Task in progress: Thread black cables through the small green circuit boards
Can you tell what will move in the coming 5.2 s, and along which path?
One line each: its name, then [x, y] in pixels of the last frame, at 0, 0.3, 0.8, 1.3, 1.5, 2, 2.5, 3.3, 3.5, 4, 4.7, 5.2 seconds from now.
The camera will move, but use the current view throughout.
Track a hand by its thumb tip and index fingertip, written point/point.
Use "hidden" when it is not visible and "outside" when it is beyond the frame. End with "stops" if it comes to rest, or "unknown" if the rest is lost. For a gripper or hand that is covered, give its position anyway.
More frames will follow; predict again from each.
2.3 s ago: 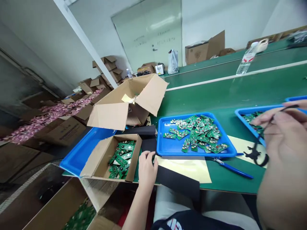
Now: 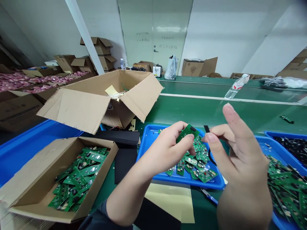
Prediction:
black cable strip: [209, 141] [195, 135] [196, 134] [212, 136] [217, 143] [214, 121] [220, 123] [196, 110] [215, 116] [199, 136] [236, 190] [230, 184]
small green circuit board: [188, 135] [187, 134] [191, 131] [191, 127] [190, 125] [198, 129] [202, 133] [186, 121] [195, 126] [188, 124] [198, 129] [194, 128]
left hand: [195, 136]/[191, 142] [194, 137]/[192, 143] [193, 132]/[190, 146] [191, 127]/[187, 142] [191, 124]/[186, 140] [197, 130]/[191, 146] [199, 137]/[197, 143] [185, 123]/[192, 113] [193, 133]/[200, 118] [190, 131]/[197, 117] [191, 132]/[201, 125] [197, 136]/[200, 120]
right hand: [208, 139]/[227, 108] [199, 141]/[201, 113] [198, 139]/[198, 111] [219, 128]/[236, 99] [238, 132]/[237, 123] [208, 125]/[207, 127] [212, 128]/[212, 138] [217, 143]/[207, 151] [205, 136]/[196, 127] [262, 148]/[245, 154] [209, 139]/[202, 151] [204, 137]/[205, 155]

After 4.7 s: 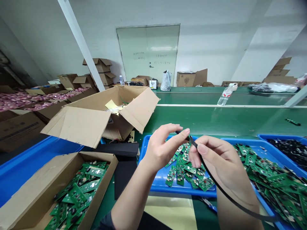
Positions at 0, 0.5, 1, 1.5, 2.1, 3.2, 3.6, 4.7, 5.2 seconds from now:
black cable strip: [221, 188] [214, 183] [212, 183] [207, 180] [183, 137] [194, 153] [196, 133] [228, 176] [234, 187]
small green circuit board: [188, 137] [183, 137] [185, 137] [185, 140] [181, 138] [187, 145] [181, 136] [189, 140] [187, 142]
left hand: [184, 140]/[190, 133] [187, 143]/[187, 129] [188, 146]/[190, 130] [185, 139]/[196, 136] [180, 130]/[190, 125] [188, 145]/[187, 158] [182, 141]/[190, 130] [180, 141]/[190, 139] [188, 150]/[196, 134]
right hand: [196, 145]/[192, 157] [191, 144]/[194, 159] [189, 146]/[194, 161] [191, 138]/[187, 142] [190, 137]/[182, 127] [194, 139]/[185, 131] unknown

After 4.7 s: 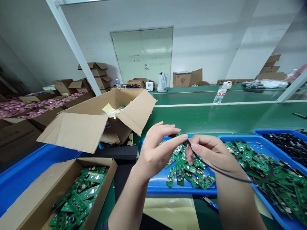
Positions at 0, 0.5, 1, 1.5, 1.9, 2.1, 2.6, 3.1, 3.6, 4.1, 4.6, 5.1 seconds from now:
black cable strip: [223, 173] [229, 184] [217, 182] [197, 178] [195, 176] [209, 182] [184, 156] [183, 160] [197, 151] [195, 151] [194, 151] [192, 151]
small green circuit board: [185, 141] [183, 142] [186, 143] [186, 139] [185, 142] [185, 142] [172, 140] [168, 139] [181, 136] hidden hidden hidden
small green circuit board: hidden hidden hidden hidden hidden hidden hidden hidden hidden hidden [267, 176] [177, 135]
left hand: [176, 142]/[186, 140] [185, 150]/[191, 135] [187, 152]/[196, 134] [184, 147]/[195, 132] [184, 146]/[193, 137] [181, 143]/[190, 137] [170, 132]/[173, 128] [163, 130]/[164, 130] [174, 128]/[173, 125] [187, 176]/[187, 167] [184, 162]/[182, 158] [168, 136]/[170, 136]
right hand: [190, 144]/[193, 158] [190, 147]/[195, 158] [187, 145]/[193, 154] [184, 143]/[189, 151] [186, 145]/[191, 153] [188, 147]/[194, 155] [176, 149]/[182, 150] [178, 146]/[180, 149] [191, 139]/[196, 139] [270, 166]/[285, 176] [258, 163]/[271, 168] [189, 146]/[191, 136]

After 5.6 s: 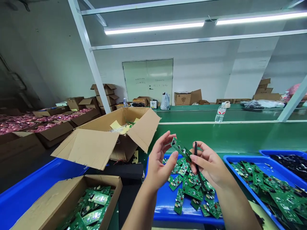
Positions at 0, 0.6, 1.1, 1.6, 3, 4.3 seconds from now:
black cable strip: [197, 166] [180, 164] [184, 174] [181, 172] [189, 154] [187, 156]
small green circuit board: [182, 150] [172, 152] [178, 158] [174, 156] [176, 161] [182, 163]
left hand: [178, 154]/[173, 134] [184, 150]/[181, 143] [193, 157]/[186, 162] [188, 153]/[181, 157] [181, 152]/[182, 146] [185, 154]/[190, 148]
right hand: [189, 155]/[193, 149] [192, 157]/[186, 154] [194, 153]/[187, 156] [189, 153]/[183, 144] [192, 158]/[193, 164] [193, 160]/[193, 167]

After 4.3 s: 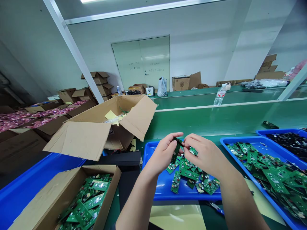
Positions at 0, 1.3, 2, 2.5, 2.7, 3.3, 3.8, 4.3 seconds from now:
black cable strip: [181, 143] [180, 148] [188, 131] [184, 136] [187, 135] [185, 124] [199, 141] [206, 171]
small green circuit board: [176, 150] [179, 145] [177, 139] [178, 137] [181, 139] [183, 139] [178, 138] [181, 140]
left hand: [179, 142]/[185, 134] [183, 141]/[184, 132] [180, 139]/[176, 127] [181, 137]/[182, 134] [185, 141]/[187, 138] [186, 145]/[187, 133] [182, 143]/[184, 130] [182, 144]/[188, 135]
right hand: [187, 146]/[187, 154] [189, 139]/[189, 142] [195, 135]/[193, 130] [188, 144]/[186, 150] [187, 139]/[184, 143] [189, 137]/[186, 138] [203, 142]/[198, 146] [195, 141]/[190, 155]

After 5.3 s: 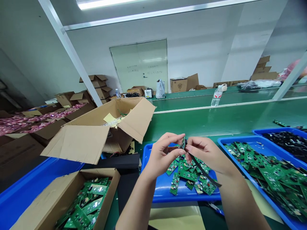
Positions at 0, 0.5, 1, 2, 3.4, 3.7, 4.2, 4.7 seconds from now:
black cable strip: [202, 170] [200, 163] [184, 148] [181, 157] [187, 141] [183, 151] [187, 164] [190, 160]
small green circuit board: [183, 144] [181, 150] [181, 145] [185, 149] [181, 143] [176, 140] [179, 143] [182, 144]
left hand: [187, 153]/[187, 136] [182, 143]/[185, 133] [181, 142]/[185, 138] [187, 150]/[193, 145] [184, 149]/[184, 137] [179, 146]/[178, 136] [180, 147]/[181, 139] [184, 152]/[186, 139]
right hand: [183, 146]/[190, 156] [182, 141]/[189, 149] [186, 147]/[191, 154] [191, 141]/[191, 144] [192, 153]/[186, 157] [195, 147]/[189, 148] [185, 148]/[185, 152] [185, 147]/[185, 152]

